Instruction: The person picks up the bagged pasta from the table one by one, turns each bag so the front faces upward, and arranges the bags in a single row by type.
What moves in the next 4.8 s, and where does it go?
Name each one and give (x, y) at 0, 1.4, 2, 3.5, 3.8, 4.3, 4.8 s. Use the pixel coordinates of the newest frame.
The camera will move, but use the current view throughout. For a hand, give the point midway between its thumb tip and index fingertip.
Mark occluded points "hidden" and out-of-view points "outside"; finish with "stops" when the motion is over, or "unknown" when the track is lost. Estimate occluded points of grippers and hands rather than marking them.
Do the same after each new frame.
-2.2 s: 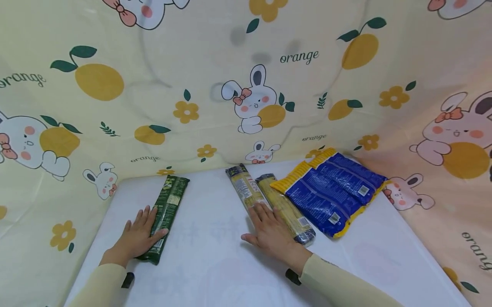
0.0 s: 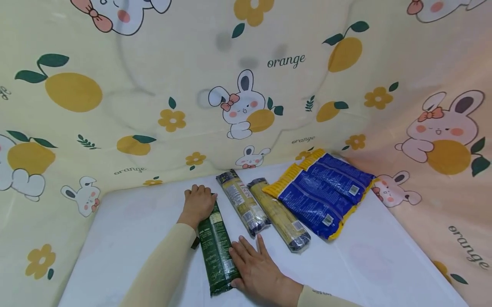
green and red Olivoila spaghetti bag: (216, 243) (218, 238) (234, 217) (225, 222) (225, 222) (214, 228) (212, 236)
left hand: (216, 195) (218, 183) (224, 168) (213, 178) (212, 178) (201, 180) (196, 187)
right hand: (234, 265) (238, 270) (253, 248) (242, 238) (241, 239) (229, 247) (227, 250)

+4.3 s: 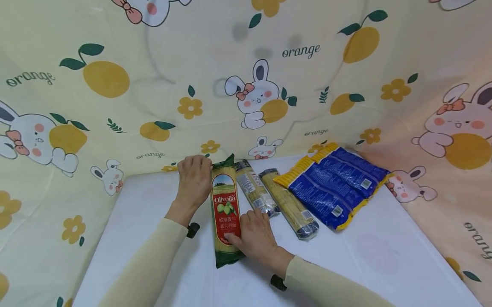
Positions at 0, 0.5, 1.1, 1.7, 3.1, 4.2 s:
green and red Olivoila spaghetti bag: (226, 211) (224, 218) (226, 224) (225, 218) (161, 217) (141, 222)
left hand: (215, 166) (210, 173) (214, 180) (250, 230) (174, 224) (154, 231)
right hand: (239, 230) (237, 234) (241, 232) (262, 196) (259, 205) (259, 208)

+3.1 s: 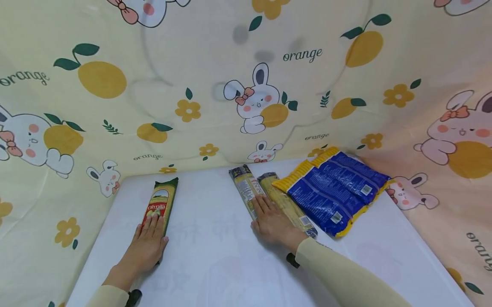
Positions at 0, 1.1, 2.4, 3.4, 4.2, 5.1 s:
green and red Olivoila spaghetti bag: (156, 221) (136, 226) (131, 231) stops
clear spaghetti bag with dark ends and gold label: (251, 197) (252, 197) (247, 234) (249, 232) (248, 215) (246, 209)
left hand: (170, 228) (150, 234) (249, 212) (252, 194) (250, 173) (251, 169)
right hand: (257, 209) (257, 212) (256, 262) (256, 263) (256, 245) (261, 235)

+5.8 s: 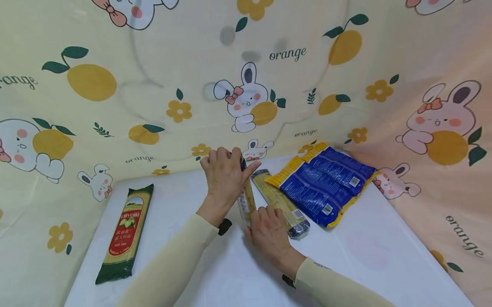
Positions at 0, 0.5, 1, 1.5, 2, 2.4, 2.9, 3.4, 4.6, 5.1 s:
clear spaghetti bag with dark ends and gold label: (245, 196) (241, 199) (239, 199) (228, 202) (223, 212) (223, 215) (224, 222) (224, 222) (188, 222) (164, 225)
left hand: (253, 161) (243, 160) (239, 162) (224, 164) (218, 172) (219, 174) (223, 175) (235, 205) (203, 222) (179, 225)
right hand: (255, 223) (259, 227) (252, 227) (246, 229) (240, 239) (239, 240) (239, 242) (270, 213) (283, 216) (283, 215)

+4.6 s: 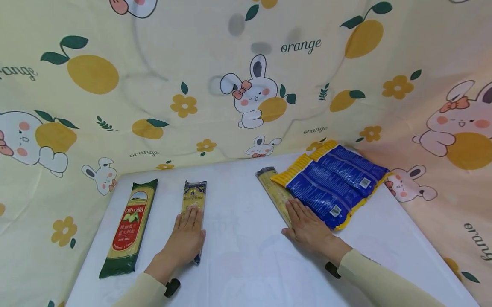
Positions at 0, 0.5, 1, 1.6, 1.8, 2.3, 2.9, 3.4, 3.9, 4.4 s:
clear spaghetti bag with dark ends and gold label: (192, 221) (167, 223) stops
clear La Sicilia spaghetti bag with navy label: (284, 201) (284, 201) (281, 203) (266, 212) (257, 216) (257, 217) (253, 220) (254, 219) (254, 220) (251, 215)
left hand: (208, 220) (183, 223) (182, 223) (183, 224) (183, 223) (183, 222) (226, 190) (255, 182) (255, 185) (247, 177)
right hand: (289, 216) (289, 216) (285, 216) (265, 231) (260, 237) (264, 238) (257, 245) (257, 246) (258, 246) (255, 242)

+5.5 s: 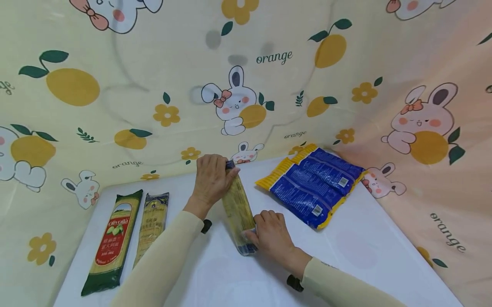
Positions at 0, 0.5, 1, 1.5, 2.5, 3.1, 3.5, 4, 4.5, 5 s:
clear La Sicilia spaghetti bag with navy label: (238, 209) (243, 204) (248, 196) (250, 196) (239, 199) (234, 203) (226, 213) (225, 218) (226, 219) (229, 224)
left hand: (236, 167) (243, 163) (248, 160) (255, 161) (233, 161) (224, 161) (220, 167) (217, 175) (218, 177) (226, 185)
right hand: (255, 229) (257, 226) (260, 217) (258, 222) (256, 223) (248, 228) (240, 237) (240, 237) (241, 237) (254, 228)

